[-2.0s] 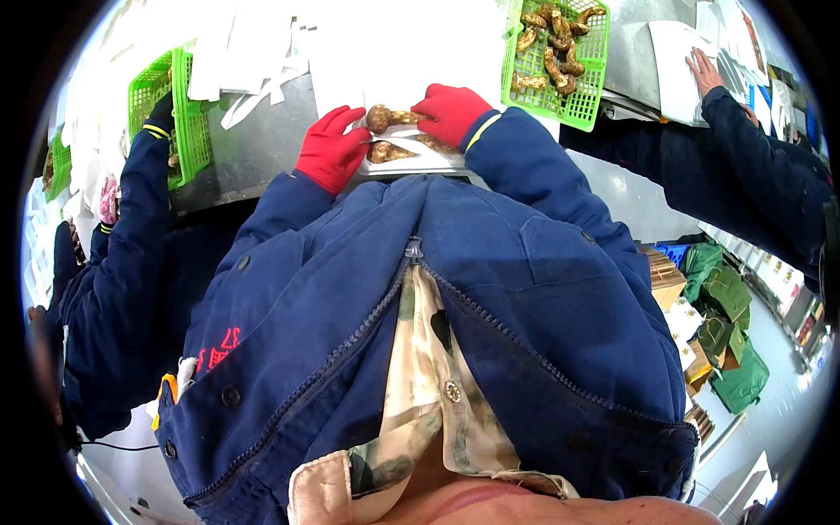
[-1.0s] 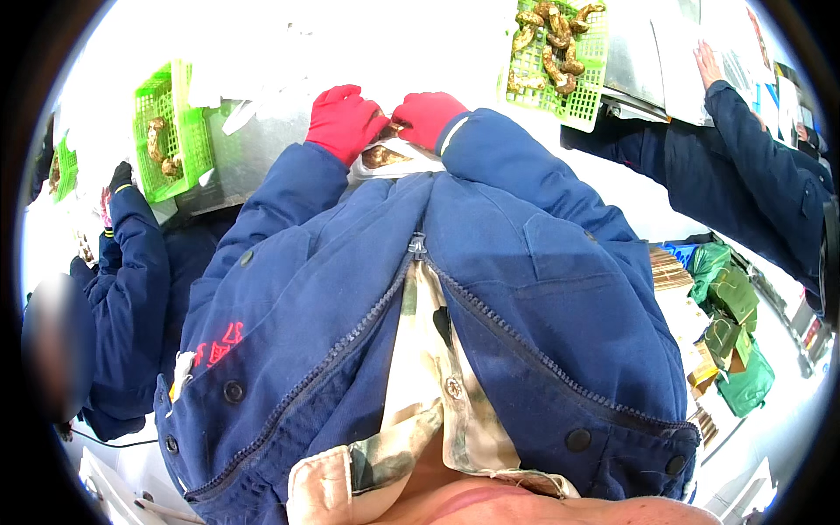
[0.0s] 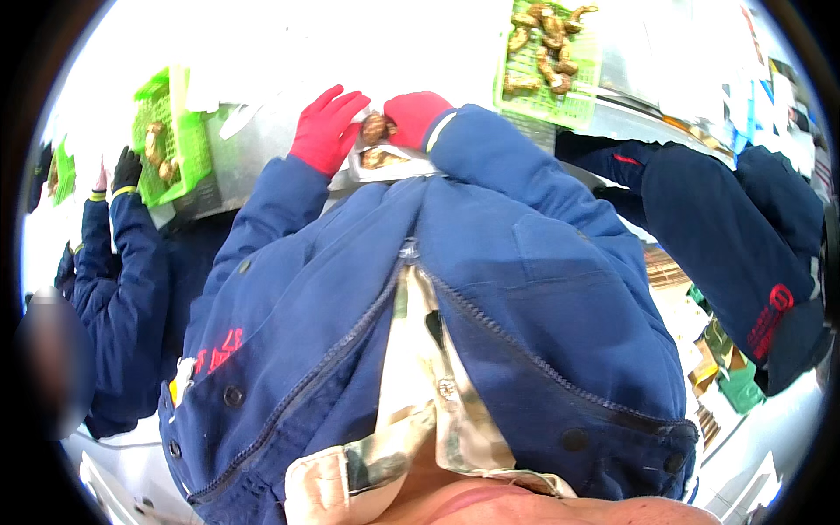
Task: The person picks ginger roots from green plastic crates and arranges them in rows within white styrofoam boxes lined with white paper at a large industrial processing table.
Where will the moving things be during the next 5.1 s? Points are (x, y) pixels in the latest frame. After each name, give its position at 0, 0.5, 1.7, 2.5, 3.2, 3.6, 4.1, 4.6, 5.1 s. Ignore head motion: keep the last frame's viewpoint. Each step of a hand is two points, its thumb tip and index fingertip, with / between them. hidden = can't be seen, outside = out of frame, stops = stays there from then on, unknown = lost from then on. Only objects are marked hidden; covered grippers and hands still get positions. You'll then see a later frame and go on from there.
brown root with round dark cap: (377, 127) (535, 39) (524, 64) stops
brown mushroom-shaped root: (521, 84) (521, 84) (375, 130) (398, 126) stops
white paper liner sheet: (381, 97) (381, 97) (381, 97) (403, 99) (415, 100) (408, 106) (415, 102) (427, 97) (430, 101)
left hand: (351, 124)/(364, 98) (366, 156)/(372, 126) (361, 139)/(369, 118) (371, 103)/(380, 78) (380, 104)/(381, 103) (373, 121)/(379, 107) (370, 141)/(375, 120) (371, 143)/(376, 116) (381, 136)/(386, 116)
right hand: (390, 135)/(393, 123) (521, 61)/(531, 47) (390, 125)/(390, 117) (430, 96)/(431, 83) (436, 100)/(436, 96) (439, 117)/(434, 114) (441, 120)/(440, 117) (486, 91)/(487, 79) (550, 54)/(559, 49)

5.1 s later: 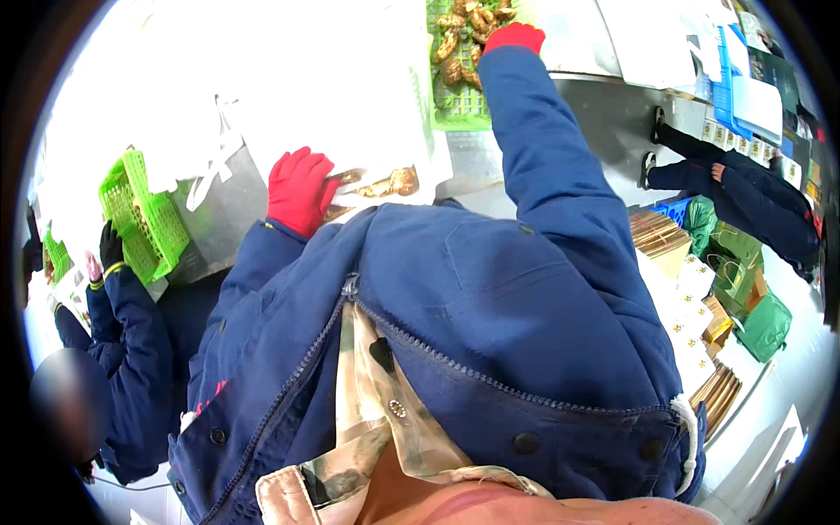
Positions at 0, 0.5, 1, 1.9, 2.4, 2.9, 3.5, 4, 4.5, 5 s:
brown mushroom-shaped root: (504, 18) (374, 140) (367, 162) (375, 155) stops
brown mushroom-shaped root: (446, 43) (446, 43) (446, 43) (446, 43) (446, 43) (446, 43) (446, 43) (446, 43) (468, 44) (305, 147)
white paper liner sheet: (361, 148) (360, 156) (350, 151) (337, 142) (332, 159) (317, 168) (325, 168) (325, 148) stops
left hand: (332, 180)/(332, 160) (345, 171)/(352, 159) (344, 171)/(350, 162) (331, 142)/(329, 134) (329, 162)/(323, 143) (301, 163)/(299, 152) (313, 159)/(309, 157) (313, 177)/(314, 156) (327, 182)/(320, 154) (306, 177)/(288, 162)
right hand: (499, 47)/(509, 38) (395, 126)/(392, 110) (393, 149)/(383, 138) (388, 116)/(386, 114) (379, 144)/(371, 130) (378, 138)/(371, 126) (377, 142)/(382, 135) (382, 123)/(385, 111) (460, 37)/(484, 39) (326, 137)/(333, 124)

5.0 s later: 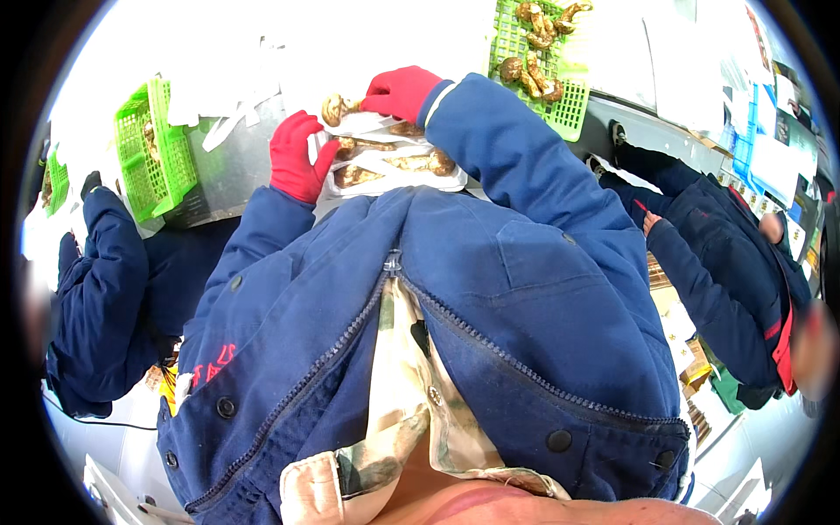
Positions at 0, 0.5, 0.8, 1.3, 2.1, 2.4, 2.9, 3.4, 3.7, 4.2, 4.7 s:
brown root with round dark cap: (517, 72) (517, 72) (517, 72) (517, 72) (517, 72) (517, 72) (505, 72) (422, 84) (421, 92) (410, 90) (410, 90)
brown mushroom-shaped root: (344, 108) (354, 117) (360, 117) (371, 113) stops
white paper liner sheet: (367, 92) (367, 92) (367, 92) (377, 81) (392, 86) (398, 86) (423, 82) (406, 76) (399, 73) (397, 65) (391, 65)
left hand: (334, 141)/(320, 122) (340, 129)/(344, 105) (346, 129)/(348, 103) (355, 94)/(358, 66) (352, 123)/(357, 93) (346, 133)/(351, 100) (373, 120)/(379, 97) (374, 114)/(379, 103) (369, 114)/(376, 104) (373, 76)/(380, 51) (370, 77)/(372, 61)
right hand: (363, 105)/(370, 95) (377, 121)/(381, 107) (381, 125)/(385, 105) (401, 86)/(404, 75) (429, 107)/(424, 105) (432, 107)/(424, 97) (505, 78)/(512, 54) (412, 87)/(429, 64) (435, 96)/(425, 75) (419, 75)/(423, 55) (419, 76)/(413, 72)

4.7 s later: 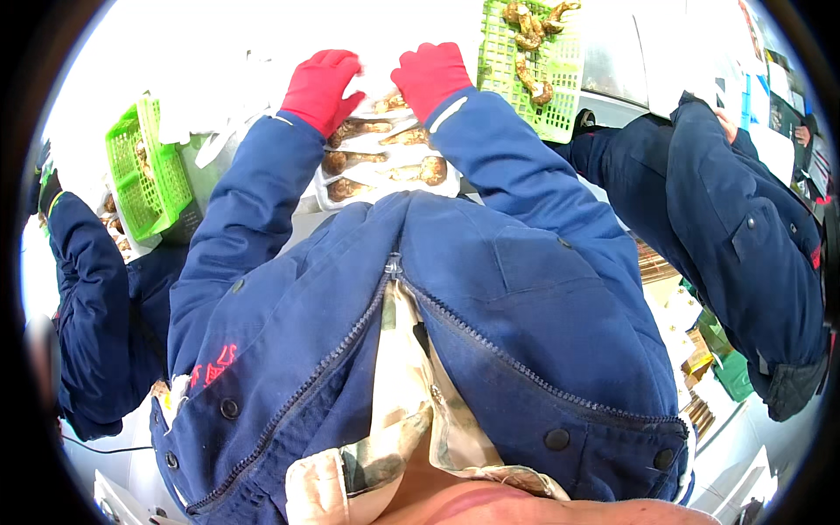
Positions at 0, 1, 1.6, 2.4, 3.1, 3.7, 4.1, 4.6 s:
long brown mushroom-shaped root: (533, 83) (503, 60) (442, 39) (354, 98) stops
white paper liner sheet: (377, 79) (370, 77) (370, 77) (370, 77) (373, 59) (371, 64) (379, 64) (380, 71)
left hand: (358, 87)/(359, 71) (339, 117)/(335, 106) (327, 118)/(324, 103) (329, 100)/(336, 78) (349, 81)/(354, 52) (353, 80)/(358, 66) (355, 90)/(351, 79) (358, 88)/(348, 76)
right hand: (407, 83)/(401, 79) (486, 63)/(497, 44) (464, 57)/(460, 34) (376, 88)/(370, 74) (389, 71)/(398, 59) (389, 81)/(393, 71) (409, 76)/(408, 75) (414, 84)/(422, 82)

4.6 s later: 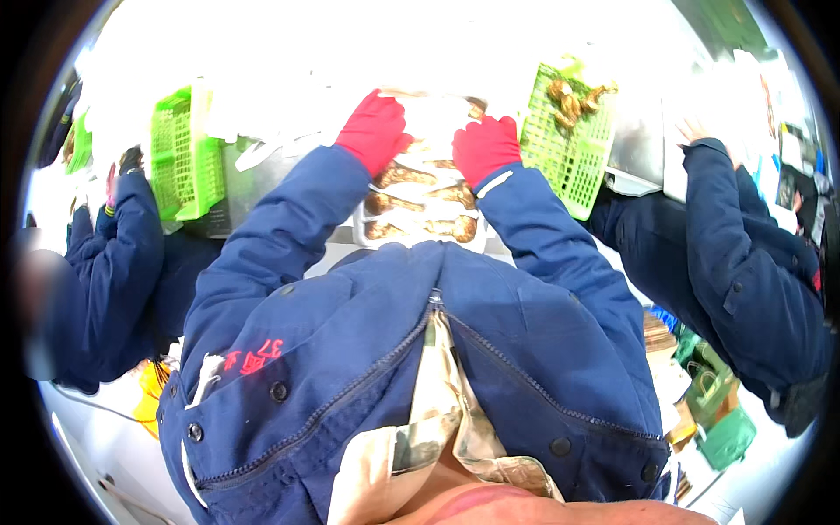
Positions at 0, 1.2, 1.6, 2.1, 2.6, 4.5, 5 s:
white paper sheet: hidden (331, 54) (357, 39) (413, 47) (431, 51) (433, 59) (431, 66)
left hand: (409, 136)/(402, 123) (326, 56)/(323, 52) (357, 29)/(356, 20) (369, 77)/(361, 74) (382, 50)/(349, 14) (379, 48)/(383, 28) (379, 69)/(374, 58)
right hand: (459, 144)/(466, 143) (481, 179)/(485, 162) (457, 121)/(473, 99) (467, 38)/(479, 23) (477, 50)/(492, 45) (492, 61)/(489, 44) (480, 74)/(483, 57)

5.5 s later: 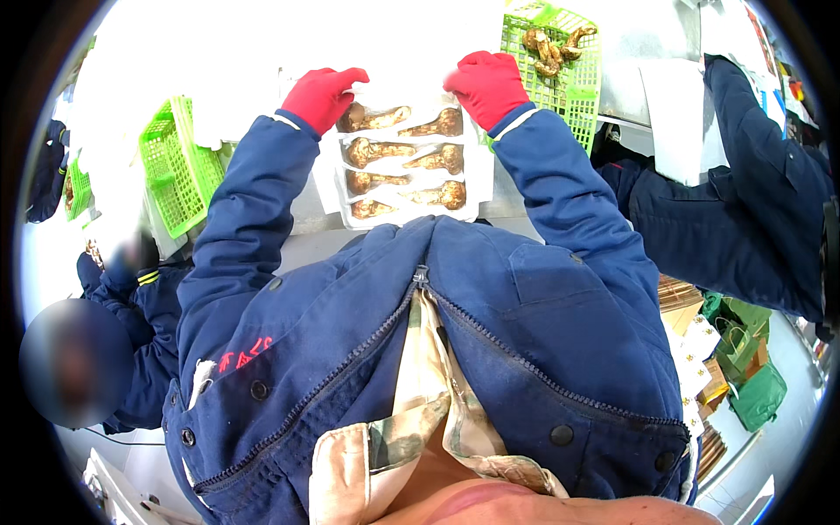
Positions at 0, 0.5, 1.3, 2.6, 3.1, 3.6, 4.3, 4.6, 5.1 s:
short brown mushroom-shaped root: (549, 56) (549, 56) (464, 65) (417, 85) (415, 101) (421, 94) stops
white paper sheet: (406, 79) (396, 85) (414, 86) (389, 80) (390, 82) (400, 56) (412, 58) (399, 55) (398, 77)
left hand: (346, 96)/(354, 86) (340, 116)/(357, 105) (397, 120)/(408, 95) (370, 116)/(377, 104) (370, 119)/(376, 106) (371, 74)/(374, 45) (377, 72)/(376, 65) (369, 77)/(371, 69) (364, 96)/(372, 85)
right hand: (457, 90)/(449, 88) (447, 112)/(440, 109) (471, 84)/(470, 60) (441, 79)/(440, 77) (432, 97)/(427, 87) (430, 59)/(435, 44) (450, 60)/(447, 42) (436, 51)/(435, 49) (428, 88)/(429, 77)

